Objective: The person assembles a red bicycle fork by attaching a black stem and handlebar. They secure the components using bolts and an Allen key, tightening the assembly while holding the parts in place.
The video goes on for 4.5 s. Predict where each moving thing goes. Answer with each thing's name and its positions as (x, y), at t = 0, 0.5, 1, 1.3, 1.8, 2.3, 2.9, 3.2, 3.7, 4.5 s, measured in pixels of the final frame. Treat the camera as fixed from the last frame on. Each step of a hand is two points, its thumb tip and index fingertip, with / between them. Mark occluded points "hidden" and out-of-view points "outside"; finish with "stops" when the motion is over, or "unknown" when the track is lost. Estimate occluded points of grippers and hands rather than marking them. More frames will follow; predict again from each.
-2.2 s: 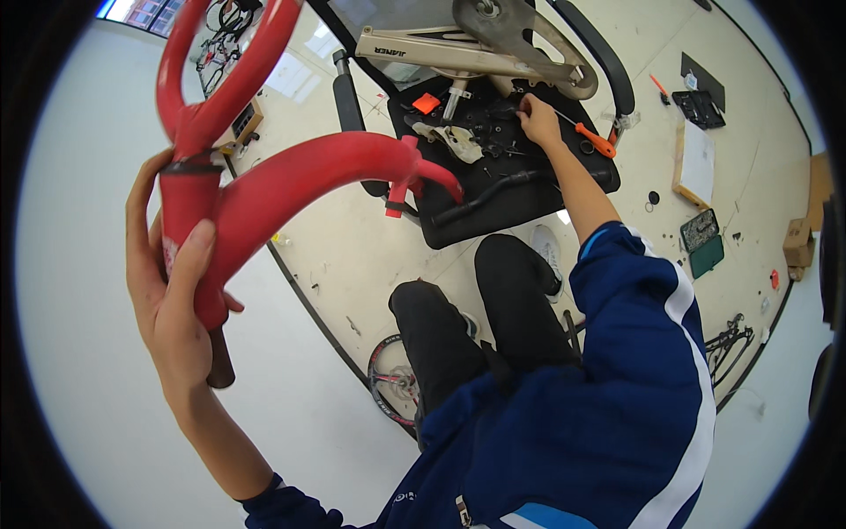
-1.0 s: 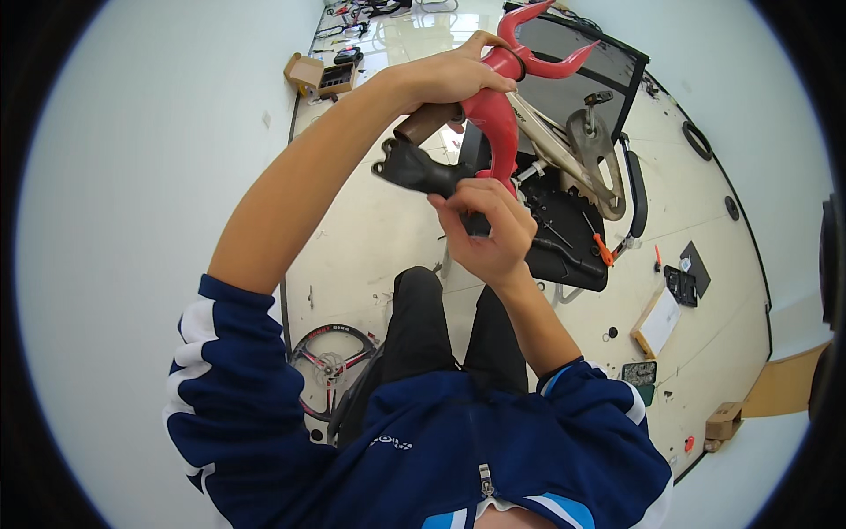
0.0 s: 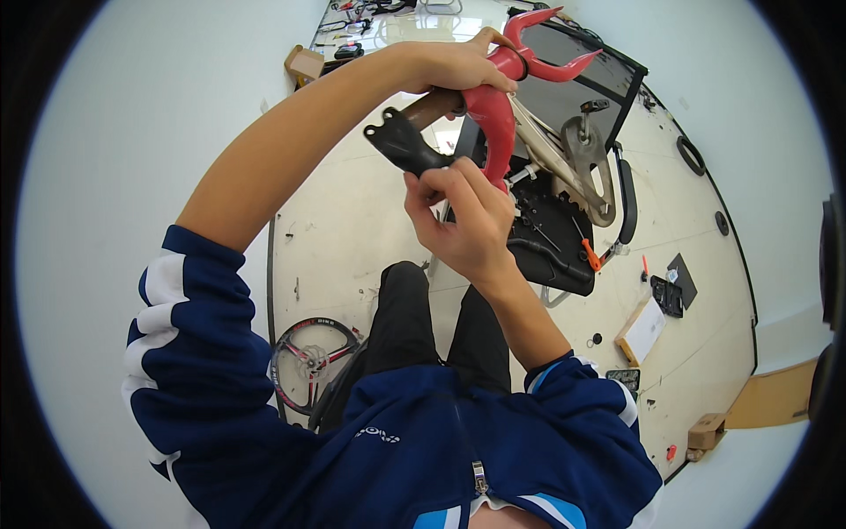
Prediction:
red bicycle frame with fork: (492, 103) (493, 103) (475, 108) (478, 112) (513, 71) (495, 78) (493, 76) (484, 75) stops
black stem: (407, 145) (503, 167) (495, 150) (516, 152) (401, 88) (396, 112) (423, 158) (333, 150) (338, 142) (355, 133)
left hand: (514, 93)/(501, 51) (500, 83)/(488, 35) (434, 135)/(419, 107) (434, 135)/(424, 98) (439, 136)/(372, 71) (375, 115)/(380, 99) (406, 148)/(420, 131) (349, 167)/(340, 131) (368, 162)/(352, 130) (365, 156)/(353, 127)
right hand: (418, 181)/(427, 183) (510, 133)/(536, 79) (500, 121)/(518, 63) (523, 120)/(524, 71) (428, 64)/(426, 59) (394, 99)/(400, 87) (392, 95)/(407, 101) (387, 126)/(403, 113) (391, 144)/(390, 115) (394, 142)/(378, 115)

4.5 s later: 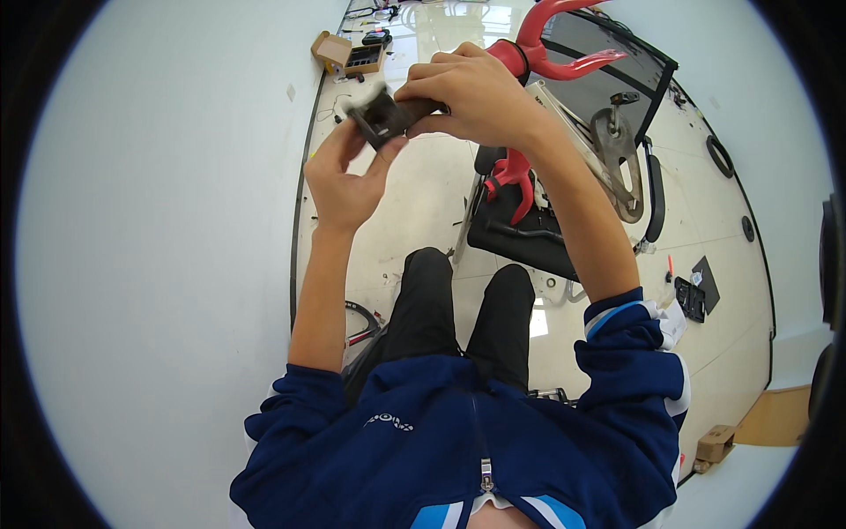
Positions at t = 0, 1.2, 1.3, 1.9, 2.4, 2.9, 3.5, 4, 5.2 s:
black stem: (378, 116) (382, 153) (381, 152) (377, 146) (369, 140) (374, 130) (361, 135) (376, 156) (396, 157)
left hand: (388, 139)/(375, 110) (400, 166)/(372, 106) (402, 174)/(361, 107) (386, 165)/(367, 119) (343, 138)/(369, 132) (376, 152)/(375, 122) (298, 135)/(369, 109) (409, 211)/(428, 198) (389, 167)/(390, 116)
right hand: (418, 126)/(401, 98) (425, 130)/(418, 101) (425, 130)/(417, 101) (426, 129)/(421, 103) (418, 126)/(415, 105) (417, 124)/(406, 104) (416, 131)/(407, 109) stops

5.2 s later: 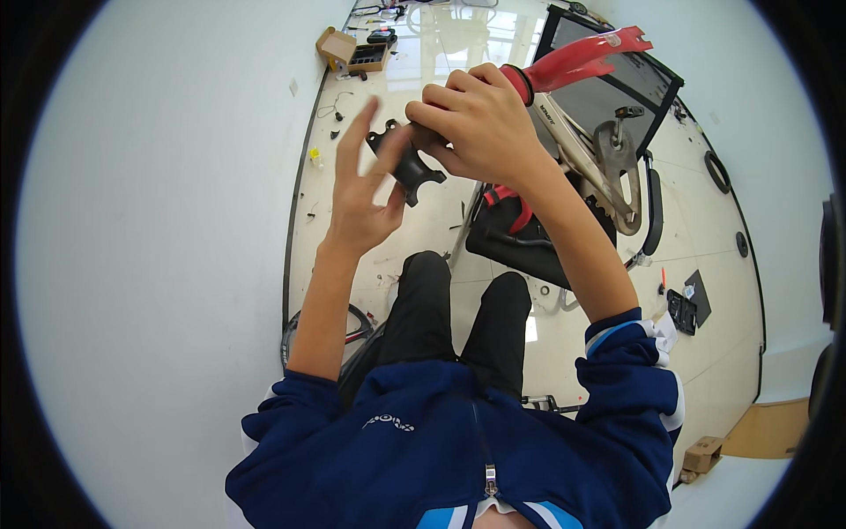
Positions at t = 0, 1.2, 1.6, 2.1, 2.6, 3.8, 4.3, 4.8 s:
red bicycle frame with fork: (518, 86) (519, 87) (498, 139) (478, 132) (473, 140) (507, 128) (568, 138) (568, 111)
black stem: (407, 161) (409, 140) (405, 142) (405, 142) (391, 154) (415, 123) (490, 93) (506, 90)
left hand: (398, 171)/(406, 120) (388, 161)/(381, 148) (396, 169)/(377, 143) (391, 169)/(373, 143) (380, 184)/(367, 163) (409, 162)/(401, 146) (480, 147)/(457, 106) (518, 126)/(492, 94)
right hand: (429, 132)/(422, 115) (409, 169)/(412, 113) (371, 122)/(427, 127) (356, 137)/(413, 134) (373, 135)/(375, 94) (433, 166)/(416, 126) (507, 133)/(473, 84) (616, 145)/(632, 123)

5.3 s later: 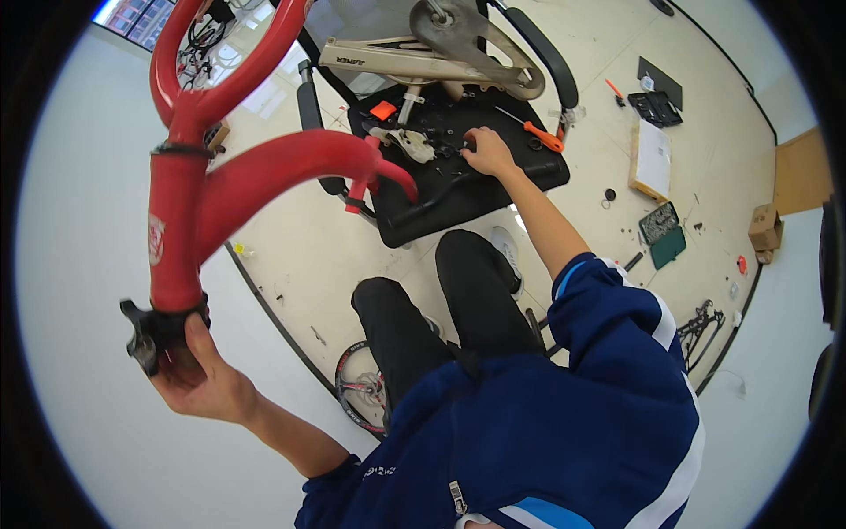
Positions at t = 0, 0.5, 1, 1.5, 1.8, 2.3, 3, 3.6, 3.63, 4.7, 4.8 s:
red bicycle frame with fork: (218, 192) (197, 233) (201, 229) (200, 237) (209, 223) (192, 213) (154, 163) (178, 233) (178, 226) (187, 206) (185, 212)
black stem: (161, 331) (158, 361) (159, 362) (161, 365) (176, 334) (168, 270) (159, 260) (157, 293) (150, 293) (147, 307) (156, 300)
black handlebar: (469, 181) (469, 181) (469, 181) (469, 181) (461, 181) (436, 47) (123, 279) (151, 267) (145, 267) (145, 305) (148, 285)
left hand: (183, 326)/(150, 329) (179, 347)/(149, 346) (182, 348)/(154, 348) (185, 353)/(158, 353) (201, 325)/(171, 327) (198, 274)/(175, 281) (186, 254)/(153, 266) (178, 272)/(109, 275) (175, 276)/(107, 280) (178, 286)/(107, 299) (187, 283)/(110, 290)
right hand: (459, 152)/(462, 138) (441, 138)/(451, 125) (456, 150)/(465, 138) (475, 177)/(475, 159) (491, 175)/(488, 159) (521, 112)/(512, 87) (143, 306)/(123, 254) (174, 130)/(201, 80) (214, 78)/(237, 45) (474, 133)/(466, 120) (474, 126)/(467, 109)

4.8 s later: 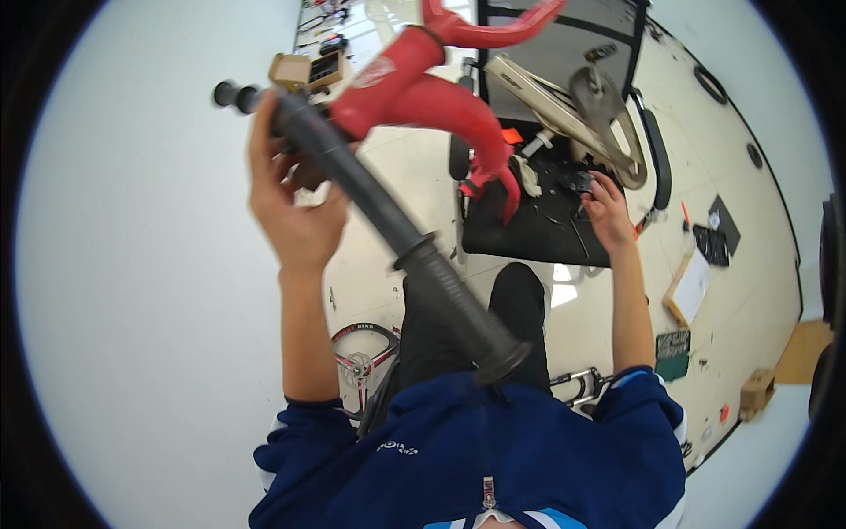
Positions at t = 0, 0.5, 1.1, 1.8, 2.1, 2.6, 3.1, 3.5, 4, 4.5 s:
red bicycle frame with fork: (407, 95) (415, 122) (398, 117) (406, 94) (384, 89) (403, 94) (396, 108) (394, 111) (393, 117) (414, 130)
black stem: (307, 143) (334, 134) (328, 138) (296, 134) (281, 140) (299, 125) (321, 129) (321, 133) (309, 139) (316, 141)
black handlebar: (304, 126) (336, 106) (314, 105) (281, 130) (242, 141) (306, 122) (318, 109) (317, 112) (311, 120) (317, 121)
black stem faceplate: (582, 183) (291, 102) (300, 94) (268, 103) (246, 110) (290, 103) (307, 97) (308, 101) (302, 112) (304, 116)
small dark bolt: hidden hidden hidden (551, 219) (551, 219) (574, 144) (285, 80) (298, 88) (289, 108) hidden
left hand: (345, 152)/(266, 96) (363, 146)/(290, 91) (356, 144)/(272, 98) (342, 140)/(248, 108) (316, 147)/(234, 119) (346, 153)/(258, 108) (355, 147)/(278, 97) (359, 149)/(283, 88) (347, 151)/(293, 80) (349, 144)/(287, 83)
right hand: (590, 186)/(589, 171) (310, 135)/(295, 77) (294, 118)/(288, 86) (591, 197)/(589, 200) (552, 225)/(553, 219) (573, 153)/(572, 146) (321, 73)/(310, 58) (334, 76)/(321, 63) (315, 89)/(318, 83) (296, 96)/(326, 91)

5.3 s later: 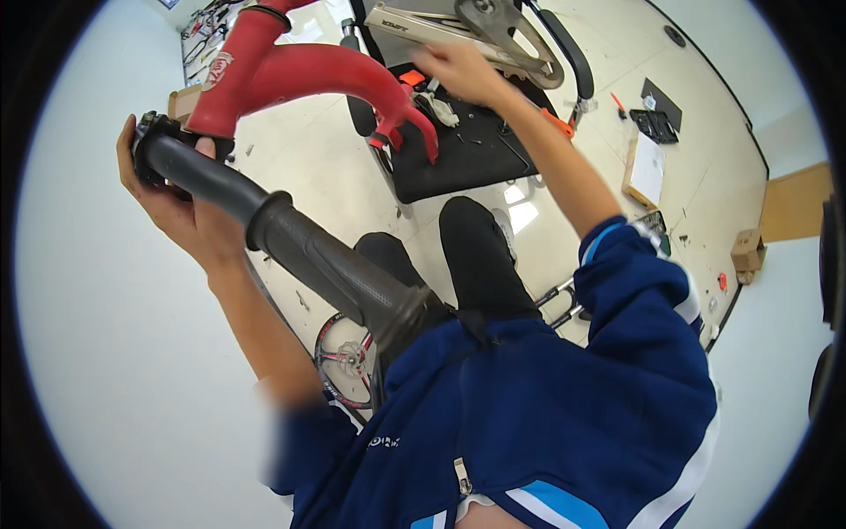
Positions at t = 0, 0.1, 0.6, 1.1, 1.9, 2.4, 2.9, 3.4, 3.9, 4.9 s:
red bicycle frame with fork: (262, 73) (256, 74) (259, 73) (252, 76) (255, 75) (250, 86) (265, 90) (266, 76) (255, 88) (265, 105)
black stem: (178, 148) (171, 150) (192, 143) (199, 141) (204, 140) (201, 143) (181, 160) (182, 161) (179, 182) (202, 150)
black handlebar: (165, 152) (158, 157) (191, 134) (196, 126) (203, 124) (202, 125) (187, 147) (161, 162) (150, 188) (201, 132)
black stem faceplate: (148, 139) (143, 143) (177, 130) (183, 126) (190, 126) (188, 128) (165, 142) (145, 148) (138, 170) (185, 134)
small dark bolt: hidden hidden hidden hidden (167, 111) (173, 114) (155, 120) (139, 127) (149, 120) (171, 107)
small dark bolt: hidden hidden hidden hidden hidden hidden hidden hidden (457, 138) (132, 172)
left hand: (213, 130)/(138, 121) (208, 135)/(134, 128) (224, 136)/(154, 113) (230, 133)/(157, 106) (238, 129)/(161, 127) (237, 129)/(161, 127) (215, 152)/(145, 144) (206, 130)/(128, 155) (196, 166)/(120, 172) (240, 133)/(155, 132)
right hand: (413, 65)/(426, 71) (459, 114)/(466, 109) (484, 146)/(485, 144) (480, 146)/(485, 146) (166, 90)/(160, 89) (159, 108)/(180, 91) (140, 147)/(189, 106) (125, 135)/(166, 97) (456, 139)/(463, 137) (150, 157)/(130, 153)

